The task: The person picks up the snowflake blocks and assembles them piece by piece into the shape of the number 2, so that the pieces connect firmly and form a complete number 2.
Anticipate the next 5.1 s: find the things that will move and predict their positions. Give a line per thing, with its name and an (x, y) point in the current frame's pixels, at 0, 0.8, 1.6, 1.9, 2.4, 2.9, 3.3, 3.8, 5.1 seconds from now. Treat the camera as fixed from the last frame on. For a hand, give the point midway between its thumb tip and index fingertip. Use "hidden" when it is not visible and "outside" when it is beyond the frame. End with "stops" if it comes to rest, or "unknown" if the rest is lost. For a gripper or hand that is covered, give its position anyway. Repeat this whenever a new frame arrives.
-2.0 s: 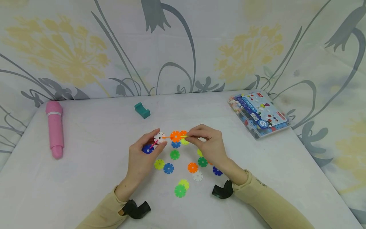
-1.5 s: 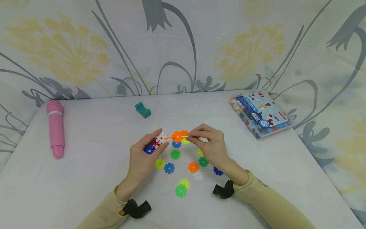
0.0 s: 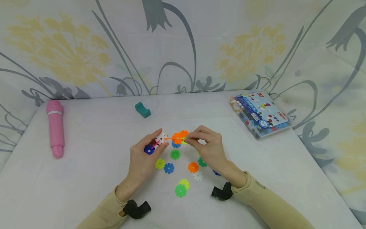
yellow snowflake block: (184, 138) (179, 131) (181, 132) (180, 132) (180, 134) (181, 138) stops
orange snowflake block: (193, 167) (192, 167) (186, 155) (186, 135) (187, 136) (190, 140) stops
right hand: (188, 141) (191, 168) (188, 157) (190, 136) stops

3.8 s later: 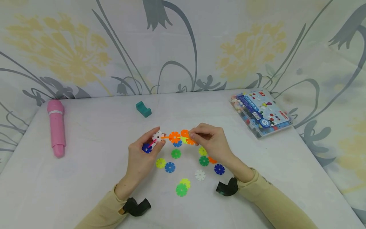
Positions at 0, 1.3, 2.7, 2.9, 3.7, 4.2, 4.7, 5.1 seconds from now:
multicolored snowflake block assembly: (160, 137) (159, 136) (163, 148) (163, 149) (164, 150) (164, 150) (163, 150) (161, 148)
yellow snowflake block: (183, 139) (183, 137) (178, 141) (179, 142) (179, 145) (180, 146) (180, 146) (177, 142)
left hand: (164, 135) (164, 134) (172, 145) (173, 146) (173, 148) (174, 148) (174, 148) (174, 145)
right hand: (192, 135) (191, 133) (187, 137) (187, 138) (186, 141) (188, 141) (187, 140) (187, 137)

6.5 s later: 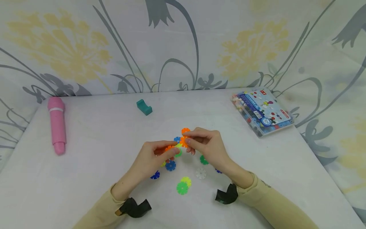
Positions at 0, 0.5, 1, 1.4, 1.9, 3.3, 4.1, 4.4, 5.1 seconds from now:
multicolored snowflake block assembly: (168, 156) (170, 158) (171, 158) (171, 156) (170, 159) (160, 155) (163, 156) (163, 155) (166, 158)
orange snowflake block: (184, 142) (183, 145) (182, 144) (181, 142) (182, 141) (166, 132) (167, 133) (168, 133) (172, 136)
light green snowflake block: (178, 153) (178, 153) (178, 153) (178, 153) (178, 153) (177, 152) (179, 154) (181, 152) (182, 138)
left hand: (180, 148) (179, 150) (179, 149) (179, 147) (181, 144) (166, 133) (168, 134) (168, 134) (172, 136)
right hand: (186, 139) (185, 142) (184, 142) (184, 140) (185, 138) (176, 150) (178, 154) (182, 149) (186, 138)

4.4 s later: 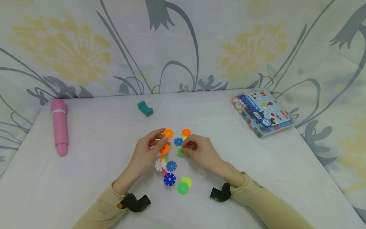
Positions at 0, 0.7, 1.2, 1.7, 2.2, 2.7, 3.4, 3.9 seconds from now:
orange snowflake block: (168, 134) (172, 136) (173, 137) (174, 139) (174, 138) (169, 134) (167, 133) (167, 132)
light green snowflake block: (182, 152) (182, 138) (182, 139) (182, 140) (182, 140) (177, 136) (176, 135) (175, 134)
left hand: (169, 135) (172, 136) (173, 137) (175, 140) (175, 140) (170, 135) (169, 134) (167, 132)
right hand: (182, 149) (187, 138) (185, 142) (185, 146) (185, 143) (191, 136) (202, 146) (204, 150)

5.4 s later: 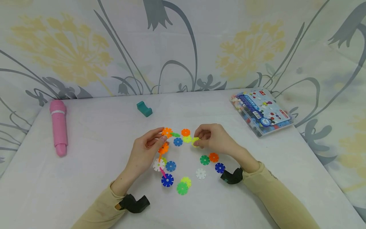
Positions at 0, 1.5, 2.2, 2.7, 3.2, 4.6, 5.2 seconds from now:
multicolored snowflake block assembly: (162, 154) (166, 155) (168, 155) (154, 143) (154, 143) hidden (159, 147)
orange snowflake block: (167, 133) (170, 134) (171, 136) (155, 123) (155, 124) hidden (162, 129)
light green snowflake block: (176, 135) (178, 136) (178, 138) (163, 125) (164, 126) hidden (170, 130)
yellow snowflake block: (196, 141) (185, 139) (185, 139) (171, 126) (171, 127) hidden (177, 132)
yellow snowflake block: (186, 182) (186, 182) (186, 182) (186, 182) (186, 183) (203, 143) (188, 134)
light green snowflake block: (182, 188) (182, 188) (182, 188) (182, 188) (183, 192) (188, 152) (188, 152)
left hand: (167, 133) (170, 136) (172, 138) (156, 125) (156, 124) unknown
right hand: (196, 142) (189, 136) (188, 136) (185, 147) (185, 189) (203, 144) (191, 138)

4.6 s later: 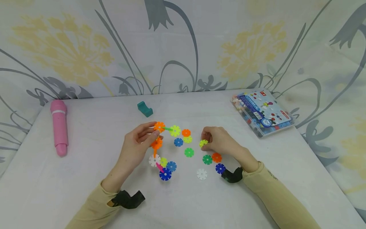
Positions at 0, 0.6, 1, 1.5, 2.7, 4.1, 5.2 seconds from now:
multicolored snowflake block assembly: hidden (160, 148) (161, 148) (161, 148) (163, 151) (153, 145) (155, 147)
yellow snowflake block: (204, 144) (189, 135) (188, 134) (187, 134) (187, 136) (181, 142) (183, 144)
right hand: (204, 144) (192, 138) (191, 137) (191, 137) (190, 139) (186, 145) (188, 156)

